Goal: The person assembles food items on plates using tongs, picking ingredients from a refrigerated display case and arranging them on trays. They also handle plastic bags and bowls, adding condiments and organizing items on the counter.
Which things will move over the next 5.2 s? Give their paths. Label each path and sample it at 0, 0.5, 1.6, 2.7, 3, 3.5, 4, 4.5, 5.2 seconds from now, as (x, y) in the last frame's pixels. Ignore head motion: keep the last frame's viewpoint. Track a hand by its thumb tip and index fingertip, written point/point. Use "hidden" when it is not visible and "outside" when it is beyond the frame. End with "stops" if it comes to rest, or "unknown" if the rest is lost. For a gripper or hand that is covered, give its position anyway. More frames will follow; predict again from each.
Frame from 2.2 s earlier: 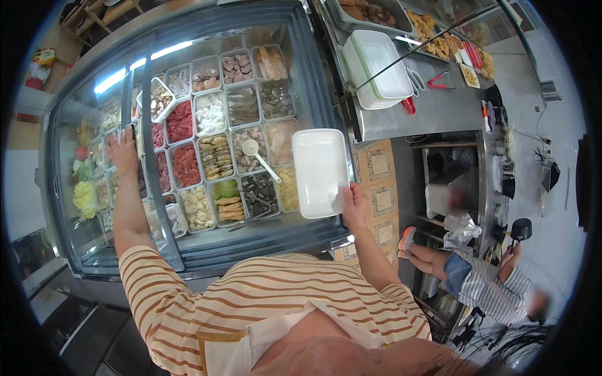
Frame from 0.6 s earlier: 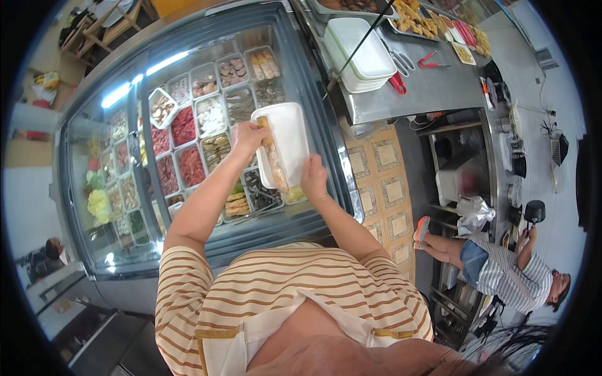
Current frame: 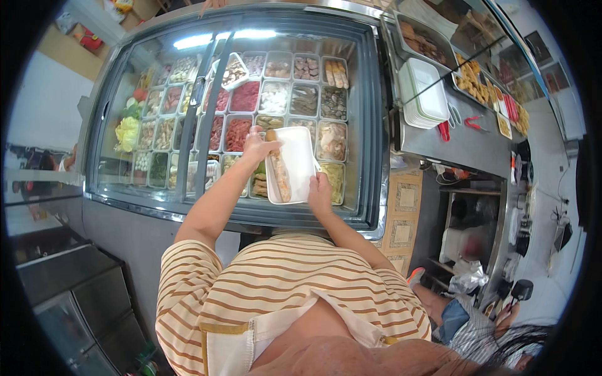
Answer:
white rectangular tray: (291, 164) (284, 167) (234, 202) (159, 248) (133, 232) (101, 175) (74, 158) (83, 161) (109, 155)
wrapped sausage roll: (278, 166) (269, 177) (228, 215) (157, 261) (131, 245) (95, 184) (70, 168) (77, 169) (102, 163)
metal tongs: hidden hidden (300, 184) (297, 167) (230, 160) (87, 149) (67, 136) (81, 137) (99, 125)
sliding glass door: (143, 118) (143, 118) (143, 118) (143, 118) (143, 118) (143, 118) (122, 123) (134, 117) (107, 126)
left hand: (281, 142)/(264, 132) (262, 149)/(267, 148) (206, 193)/(212, 187) (136, 254)/(139, 247) (112, 236)/(116, 229) (85, 169)/(93, 163) (63, 156)/(69, 149) (68, 154)/(76, 149) (97, 141)/(106, 138)
right hand: (312, 177)/(312, 178) (339, 176)/(338, 174) (326, 141)/(326, 137) (313, 169)/(310, 174) (269, 144)/(265, 147) (108, 150)/(106, 154) (101, 130)/(101, 123) (113, 127)/(115, 125) (103, 150)/(112, 148)

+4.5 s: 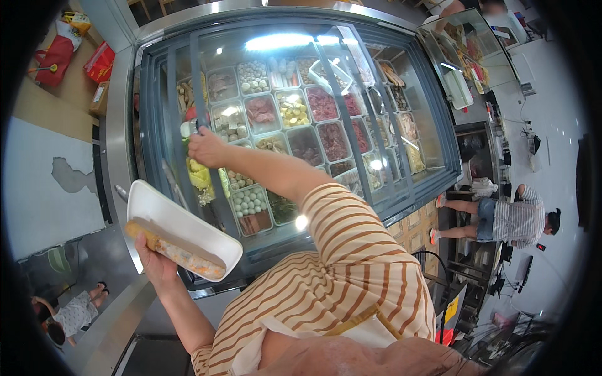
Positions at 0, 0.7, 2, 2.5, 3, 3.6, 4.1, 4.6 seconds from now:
white rectangular tray: (183, 230) (251, 197) (229, 231) (236, 227) (243, 210) (270, 198) (262, 202) (245, 215)
wrapped sausage roll: (176, 252) (238, 215) (220, 243) (228, 239) (234, 218) (263, 206) (253, 211) (238, 224)
metal tongs: (141, 193) (213, 154) (291, 193) (295, 190) (306, 195) (287, 197) (293, 199) (297, 196)
sliding glass door with handle: (301, 132) (374, 132) stops
sliding glass door: (277, 132) (358, 146) stops
portion of green seaweed: hidden hidden (282, 197) (282, 197) (284, 192) (259, 182) (251, 184) (233, 198)
left hand: (137, 234)/(144, 218) (211, 185)/(218, 174) (202, 224)/(201, 217) (210, 219)/(209, 212) (221, 199)/(218, 194) (251, 185)/(248, 179) (238, 191)/(237, 187) (223, 206)/(219, 199)
right hand: (198, 158)/(198, 155) (261, 191)/(250, 186) (304, 200)/(304, 191) (310, 193)/(309, 185) (326, 206)/(326, 201) (308, 213)/(312, 205) (316, 212)/(318, 200) (307, 203)/(308, 203)

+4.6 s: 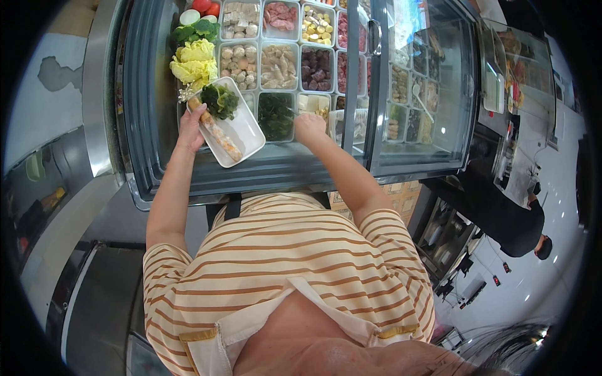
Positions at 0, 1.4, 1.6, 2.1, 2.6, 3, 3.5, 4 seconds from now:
white rectangular tray: (227, 122) (231, 117) (240, 114) (247, 125) (243, 116) (240, 127) (250, 122) (280, 140)
wrapped sausage roll: (216, 131) (221, 124) (230, 121) (233, 121) (236, 122) (232, 132) (242, 126) (267, 148)
metal tongs: (293, 117) (303, 116) (306, 117) (285, 113) (303, 102) (305, 111) (309, 122) (369, 110)
portion of green seaweed: (219, 101) (225, 95) (234, 91) (241, 93) (229, 87) (227, 102) (241, 96) (254, 98)
left hand: (204, 106)/(203, 99) (210, 99)/(208, 92) (219, 96)/(218, 90) (226, 100)/(228, 99) (211, 95)/(213, 90) (210, 110)/(212, 104) (224, 103)/(222, 95) (241, 115)/(245, 102)
right hand: (301, 128)/(302, 127) (326, 134)/(327, 131) (333, 140)/(335, 133) (318, 141)/(317, 117) (319, 122)/(323, 109) (308, 137)/(314, 128) (310, 138)/(318, 129) (368, 141)/(371, 129)

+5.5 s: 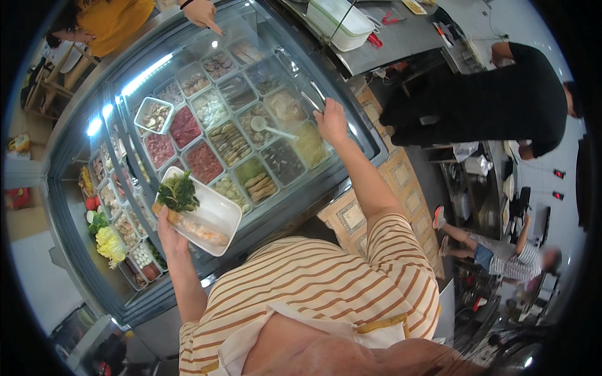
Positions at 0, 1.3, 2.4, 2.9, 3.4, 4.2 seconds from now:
white rectangular tray: (199, 212) (225, 200) (225, 201) (258, 157) (269, 160) (270, 158)
wrapped sausage roll: (193, 227) (226, 221) (221, 217) (249, 169) (263, 170) (264, 167)
metal tongs: (307, 89) (245, 66) (156, 120) (334, 153) (322, 138) (320, 147)
sliding glass door with handle: (240, 127) (195, 148) (120, 195) (138, 193) stops
sliding glass door: (216, 136) (164, 168) (118, 208) stops
portion of green seaweed: (178, 193) (201, 191) (202, 189) (241, 141) (257, 145) (259, 144)
left hand: (164, 207)/(170, 196) (191, 209)/(190, 199) (192, 205)/(190, 195) (230, 149)/(225, 141) (245, 151)/(244, 147) (249, 149)/(248, 145)
right hand: (315, 116)/(326, 102) (247, 86)/(253, 88) (174, 142)/(176, 135) (349, 159)/(349, 151) (329, 150)/(332, 141) (336, 153)/(335, 154)

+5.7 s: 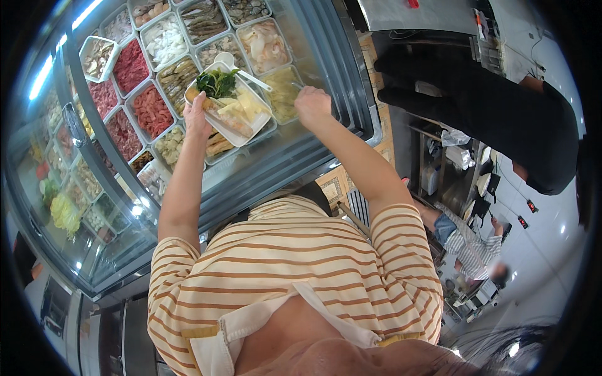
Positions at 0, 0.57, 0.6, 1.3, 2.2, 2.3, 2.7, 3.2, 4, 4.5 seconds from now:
white rectangular tray: (229, 104) (232, 104) (232, 104) (233, 103) (237, 102) (236, 102) (249, 93) (243, 97) (230, 102) (204, 114)
wrapped sausage roll: (223, 116) (226, 113) (226, 113) (227, 112) (230, 109) (230, 109) (242, 103) (235, 107) (224, 115) (196, 128)
metal tongs: (298, 87) (298, 99) (298, 101) (295, 98) (296, 101) (301, 104) (304, 116) (292, 118) (291, 119) (282, 143)
portion of green seaweed: (217, 84) (221, 83) (220, 83) (223, 82) (228, 80) (227, 79) (241, 71) (235, 74) (220, 78) (187, 85)
portion of yellow bamboo shoots: (245, 106) (247, 105) (247, 106) (248, 105) (250, 102) (249, 102) (263, 97) (259, 99) (243, 102) (221, 114)
left hand: (203, 93)/(201, 88) (208, 92)/(206, 88) (208, 92)/(206, 88) (209, 92)/(208, 87) (215, 87)/(213, 84) (214, 87)/(212, 84) (226, 77)/(224, 75) (220, 82)/(219, 77) (205, 90)/(204, 85) (173, 98)/(171, 91)
right hand: (305, 102)/(307, 96) (316, 108)/(316, 106) (315, 107)/(315, 105) (314, 114)/(314, 112) (315, 120)/(318, 112) (323, 124)/(325, 116) (332, 143)/(334, 134) (319, 143)/(320, 134) (312, 143)/(322, 132) (310, 166)/(313, 153)

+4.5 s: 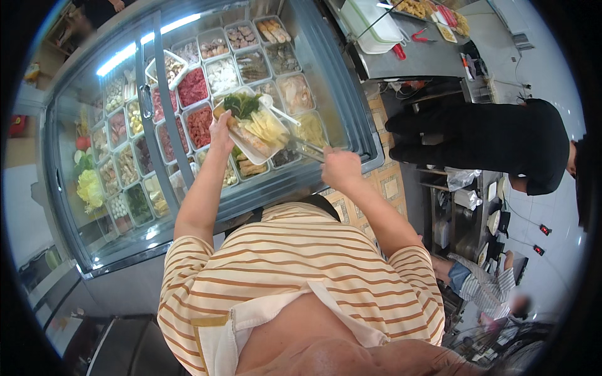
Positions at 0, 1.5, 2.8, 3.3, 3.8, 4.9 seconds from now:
white rectangular tray: (252, 125) (408, 112) (451, 56) stops
wrapped sausage roll: (244, 135) (400, 115) (449, 56) stops
metal tongs: (307, 149) (442, 139) (459, 70) (440, 42) (417, 39) (426, 32)
portion of green seaweed: (242, 104) (400, 91) (446, 49) stops
portion of yellow bamboo shoots: (264, 127) (416, 117) (454, 62) stops
white rectangular tray: (374, 19) (374, 19) (374, 19) (374, 19) (355, 24) (408, 42)
left hand: (229, 111)/(228, 108) (391, 87)/(390, 86) (440, 46)/(433, 49) (352, 32)/(342, 35) (336, 43)/(326, 50) (412, 50)/(403, 49)
right hand: (327, 167)/(330, 157) (430, 148)/(428, 149) (452, 76)/(453, 78) (449, 53)/(441, 41) (428, 55)/(423, 39) (426, 31)/(425, 35)

